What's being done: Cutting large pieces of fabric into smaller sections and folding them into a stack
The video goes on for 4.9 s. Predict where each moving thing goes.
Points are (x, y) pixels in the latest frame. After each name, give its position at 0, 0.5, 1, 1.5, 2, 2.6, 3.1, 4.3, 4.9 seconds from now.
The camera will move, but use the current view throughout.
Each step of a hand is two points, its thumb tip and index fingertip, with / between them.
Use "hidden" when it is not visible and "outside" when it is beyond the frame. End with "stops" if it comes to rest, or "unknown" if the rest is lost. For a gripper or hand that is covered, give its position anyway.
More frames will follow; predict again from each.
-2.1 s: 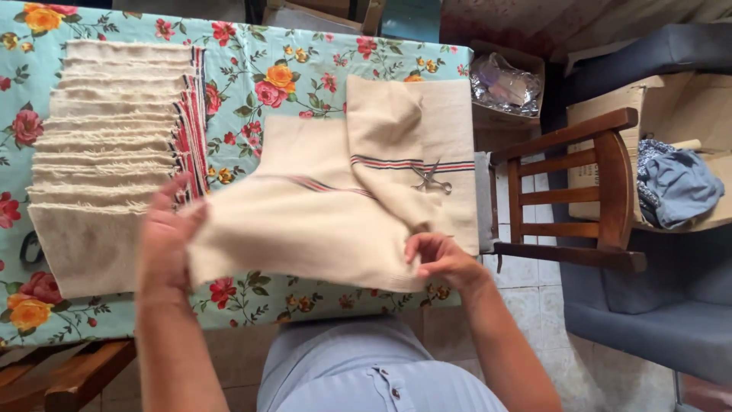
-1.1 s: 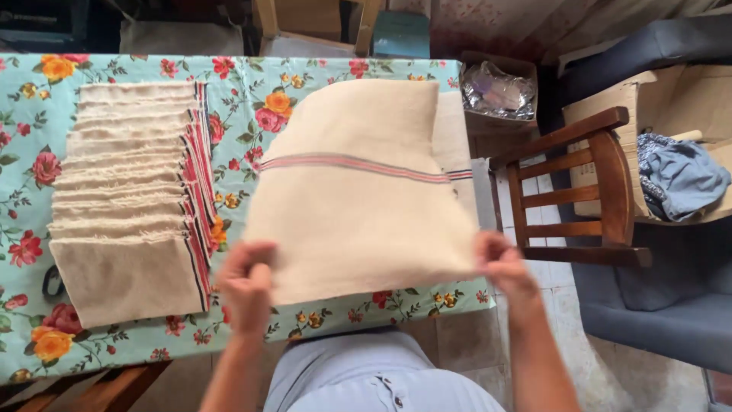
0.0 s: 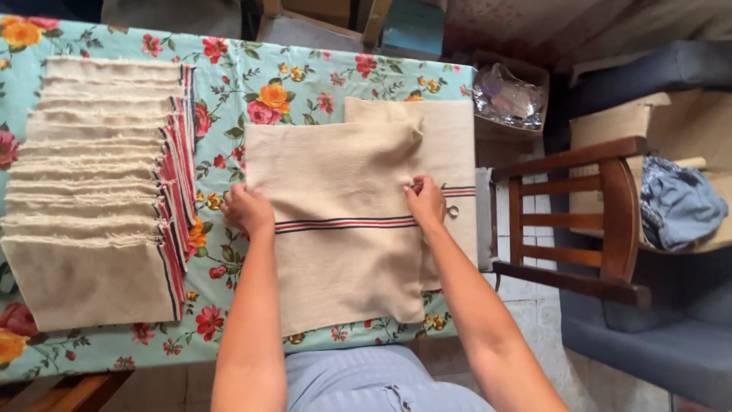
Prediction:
small cut piece of cream striped fabric: (334, 224) (337, 224) (336, 223) (333, 225) (331, 230) (334, 250) (332, 227) (321, 202) (344, 246)
left hand: (254, 189)/(244, 188) (243, 163)/(239, 160) (245, 176)/(241, 181) (271, 259)/(253, 263) (287, 309)/(266, 306) (274, 362)/(279, 351) (261, 250)/(247, 220) (306, 256)/(314, 240) (227, 221)/(225, 200)
right hand: (405, 187)/(415, 180) (418, 138)/(421, 144) (404, 141)/(405, 152) (402, 216)/(414, 207) (402, 271)/(422, 252) (438, 312)/(444, 301) (408, 206)/(411, 192) (406, 221)/(400, 218) (461, 178)/(464, 158)

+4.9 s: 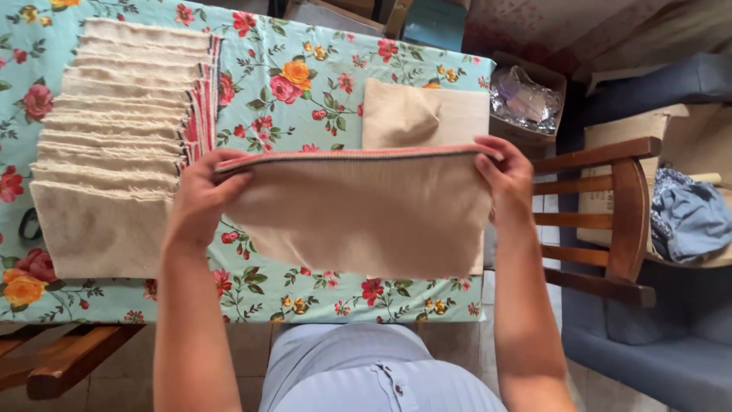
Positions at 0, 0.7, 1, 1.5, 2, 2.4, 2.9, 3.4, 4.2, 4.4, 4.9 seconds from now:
small cut piece of cream striped fabric: (357, 212) (343, 222) (342, 218) (310, 208) (296, 214) (297, 215) (271, 214) stops
large folded length of cream striped fabric: (427, 128) (427, 128) (427, 128) (427, 128) (427, 128) (427, 128) (417, 178) (455, 163) (482, 148) (470, 152) (480, 134)
metal scissors: (443, 192) (443, 192) (443, 192) (443, 192) (443, 192) (443, 192) (443, 192) (443, 192) (461, 214) (485, 199) (460, 200)
left hand: (249, 178)/(248, 158) (275, 240)/(270, 241) (274, 235)/(268, 234) (265, 214)/(276, 225) (266, 230)/(265, 233) (259, 227)/(257, 226) (342, 229)/(340, 210) (432, 260)/(442, 228) (404, 244)/(404, 235) (412, 245)/(420, 223) (394, 215)/(396, 214)
right hand: (475, 157)/(480, 137) (411, 238)/(424, 240) (403, 234)/(413, 225) (278, 233)/(288, 200) (303, 248)/(303, 215) (328, 239)/(339, 211) (412, 232)/(424, 223) (452, 206)/(459, 192) (463, 228)/(467, 223) (473, 212)/(477, 210) (453, 209)/(456, 207)

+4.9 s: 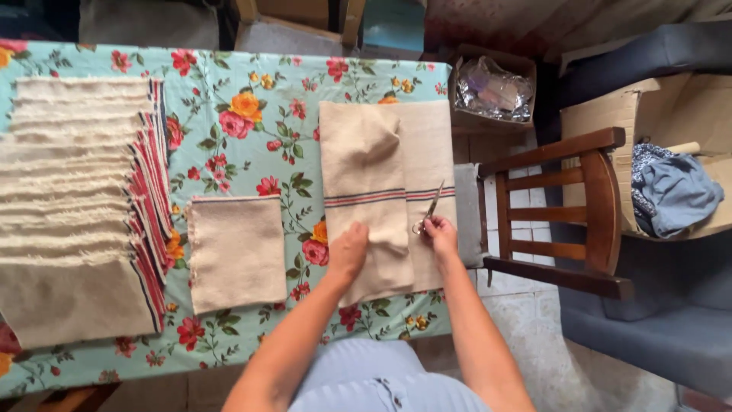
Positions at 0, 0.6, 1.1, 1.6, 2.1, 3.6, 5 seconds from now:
small cut piece of cream striped fabric: (237, 253) (237, 253) (237, 253) (237, 253) (237, 253) (237, 253) (197, 255)
large folded length of cream striped fabric: (388, 197) (359, 201) (362, 201) (340, 208) (351, 211) (353, 197) (333, 206)
metal scissors: (430, 213) (416, 214) (424, 216) (410, 172) stops
left hand: (361, 240)/(363, 239) (343, 246)/(331, 231) (280, 240)/(282, 229) (211, 231)/(219, 223) (348, 280)/(361, 245) (281, 214)/(278, 203) (197, 276)/(185, 279)
right hand: (426, 221)/(429, 218) (415, 223)/(419, 219) (423, 223)/(426, 220) (411, 182)/(416, 177) (343, 194)/(353, 186) (328, 294)/(359, 234) (321, 293)/(294, 274)

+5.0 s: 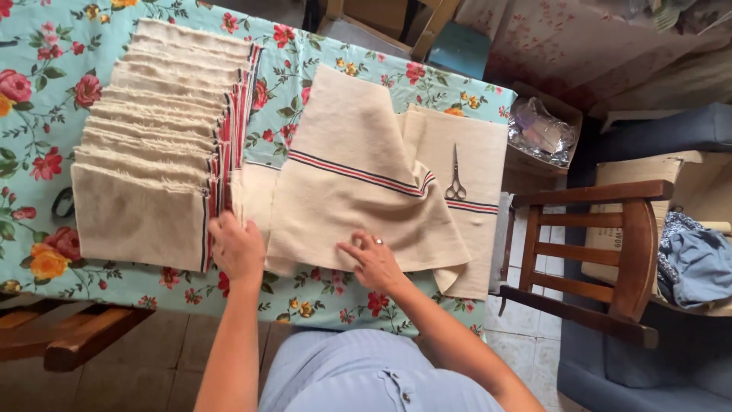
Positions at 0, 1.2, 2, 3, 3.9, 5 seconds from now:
small cut piece of cream striped fabric: (254, 206) (413, 195) (385, 224) (347, 254) (349, 219) (335, 223)
large folded length of cream striped fabric: (389, 189) (366, 166) (366, 166) (366, 166) (366, 166) (394, 174)
left hand: (252, 224)/(240, 224) (409, 229)/(402, 212) (377, 252)/(364, 198) (270, 184)/(277, 190) (283, 229)/(264, 221) (328, 210)/(319, 180)
right hand: (357, 269)/(338, 244) (397, 253)/(381, 248) (410, 225)/(388, 223) (444, 227)/(437, 226) (413, 231)/(432, 222) (442, 253)/(449, 255)

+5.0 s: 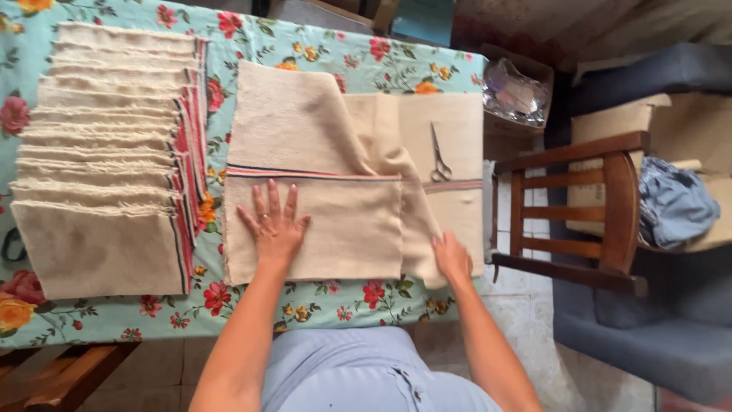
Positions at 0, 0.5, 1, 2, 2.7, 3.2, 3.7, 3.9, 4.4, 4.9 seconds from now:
small cut piece of cream striped fabric: (318, 227) (317, 224) (319, 226) (315, 221) (311, 224) (313, 228) (312, 236) (314, 241) (316, 237) (313, 235)
large folded length of cream striped fabric: (372, 162) (366, 160) (356, 167) stops
left hand: (309, 212)/(294, 183) (311, 196)/(295, 165) (252, 175)/(252, 172) (246, 205)/(220, 192) (227, 239)/(222, 242) (223, 247)/(225, 257) (225, 257)/(218, 258) (268, 249)/(263, 227) (304, 243)/(287, 211) (376, 231)/(371, 198)
right hand: (432, 236)/(439, 236) (413, 171)/(419, 175) (384, 185)/(396, 177) (384, 213)/(406, 197) (387, 250)/(396, 248) (398, 247)/(400, 252) (400, 245)/(403, 248) (395, 243)/(397, 237) (411, 213)/(424, 196) (401, 210)/(403, 185)

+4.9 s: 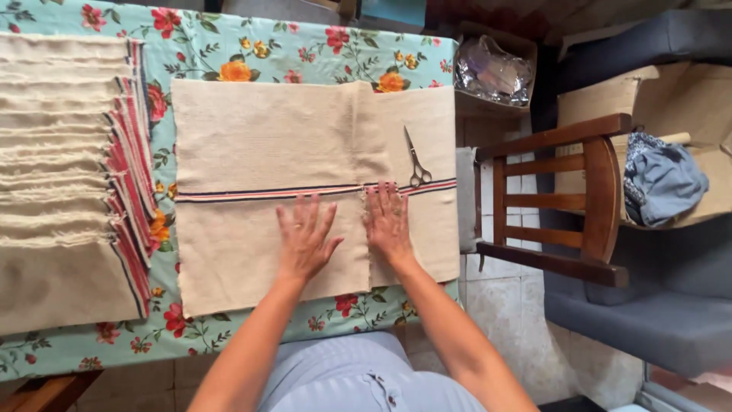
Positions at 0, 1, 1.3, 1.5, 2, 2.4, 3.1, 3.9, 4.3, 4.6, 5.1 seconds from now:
small cut piece of cream striped fabric: (272, 247) (293, 242) (292, 242) (290, 244) (289, 248) (287, 246) (289, 240) (295, 240) (296, 235) (293, 237) (290, 242)
left hand: (341, 239)/(333, 205) (208, 205)/(187, 201) (199, 201)/(176, 199) (210, 206)/(193, 203) (181, 204)/(188, 204) (202, 201)/(191, 200) (186, 195)/(190, 196) (197, 215)/(187, 214) (210, 210)/(194, 212) (206, 218)/(177, 216) (203, 268)/(196, 271)
right hand: (368, 215)/(368, 189) (360, 192)/(364, 187) (359, 191)/(363, 186) (359, 191)/(363, 186) (365, 190)/(367, 186) (361, 192)/(362, 187) (362, 190)/(364, 185) (368, 191)/(366, 177) (371, 186)/(370, 173) (371, 183)/(374, 171) (369, 186)/(379, 173)

